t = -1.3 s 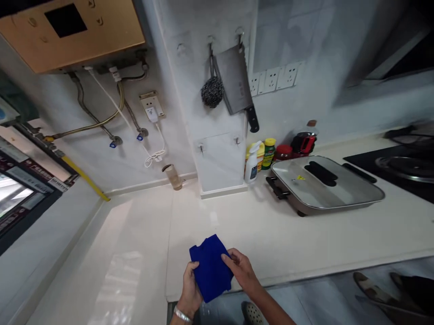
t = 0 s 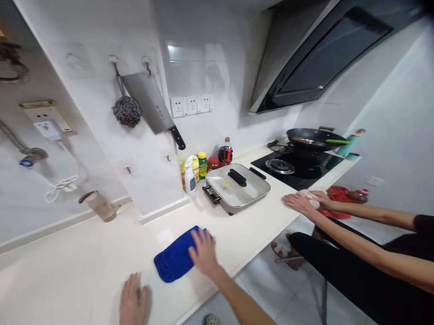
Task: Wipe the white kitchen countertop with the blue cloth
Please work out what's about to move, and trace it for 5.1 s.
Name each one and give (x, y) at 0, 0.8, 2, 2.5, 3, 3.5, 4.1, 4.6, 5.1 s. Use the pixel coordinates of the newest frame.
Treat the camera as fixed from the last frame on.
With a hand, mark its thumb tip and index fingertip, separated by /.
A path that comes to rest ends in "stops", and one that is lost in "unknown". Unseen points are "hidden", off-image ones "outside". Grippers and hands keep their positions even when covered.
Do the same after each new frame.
blue cloth: (182, 254) (197, 216) (229, 254) (262, 219) (256, 229) (188, 272) (194, 264) (141, 262) (133, 232)
left hand: (143, 286)/(138, 275) (118, 287)/(105, 283) unknown
right hand: (188, 251)/(191, 237) (200, 222)/(196, 209) (234, 267)/(228, 244) (259, 226)/(260, 214) (251, 236)/(253, 223) (183, 286)/(185, 262) (190, 251)/(196, 238) (124, 273)/(125, 252) (121, 231)/(124, 217)

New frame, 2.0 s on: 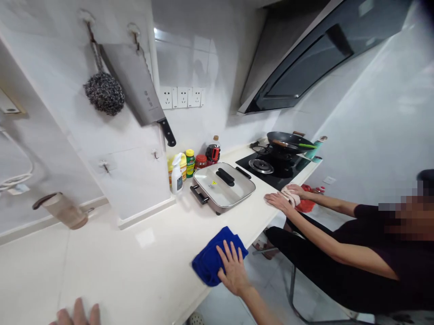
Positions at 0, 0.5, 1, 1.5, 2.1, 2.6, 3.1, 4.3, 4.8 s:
blue cloth: (218, 256) (248, 219) (243, 229) (175, 279) (182, 269) (121, 273) (111, 238) (206, 266) (236, 248)
right hand: (224, 270)/(217, 246) (246, 225)/(246, 213) (239, 236)/(240, 223) (170, 295)/(173, 268) (178, 256)/(184, 242) (98, 289)/(100, 263) (95, 238)/(99, 221) (198, 259)/(191, 241) (226, 240)/(228, 226)

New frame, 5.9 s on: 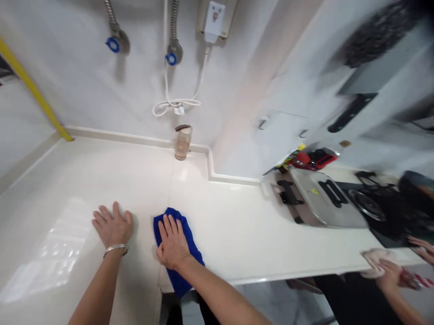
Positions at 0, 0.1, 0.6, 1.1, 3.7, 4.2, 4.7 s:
blue cloth: (178, 250) (189, 255) (263, 262) (253, 264) (264, 205) (261, 189) (259, 205)
left hand: (127, 212)/(115, 202) (128, 211)/(117, 202) (128, 224)/(119, 213) (105, 269)/(94, 255) unknown
right hand: (157, 246)/(160, 221) (169, 251)/(171, 226) (253, 256)/(257, 238) (244, 286)/(247, 262) (261, 197)/(268, 191) (259, 182)/(266, 177) (256, 198)/(264, 191)

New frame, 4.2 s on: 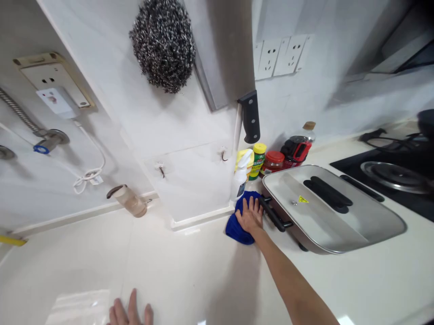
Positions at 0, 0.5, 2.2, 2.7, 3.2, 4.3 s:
blue cloth: (245, 218) (243, 248) (158, 230) (155, 236) (166, 315) outside
right hand: (239, 211)/(245, 200) (236, 239)/(244, 225) (152, 228)/(156, 213) (148, 234)/(154, 219) (156, 304)/(166, 276) outside/(204, 310)

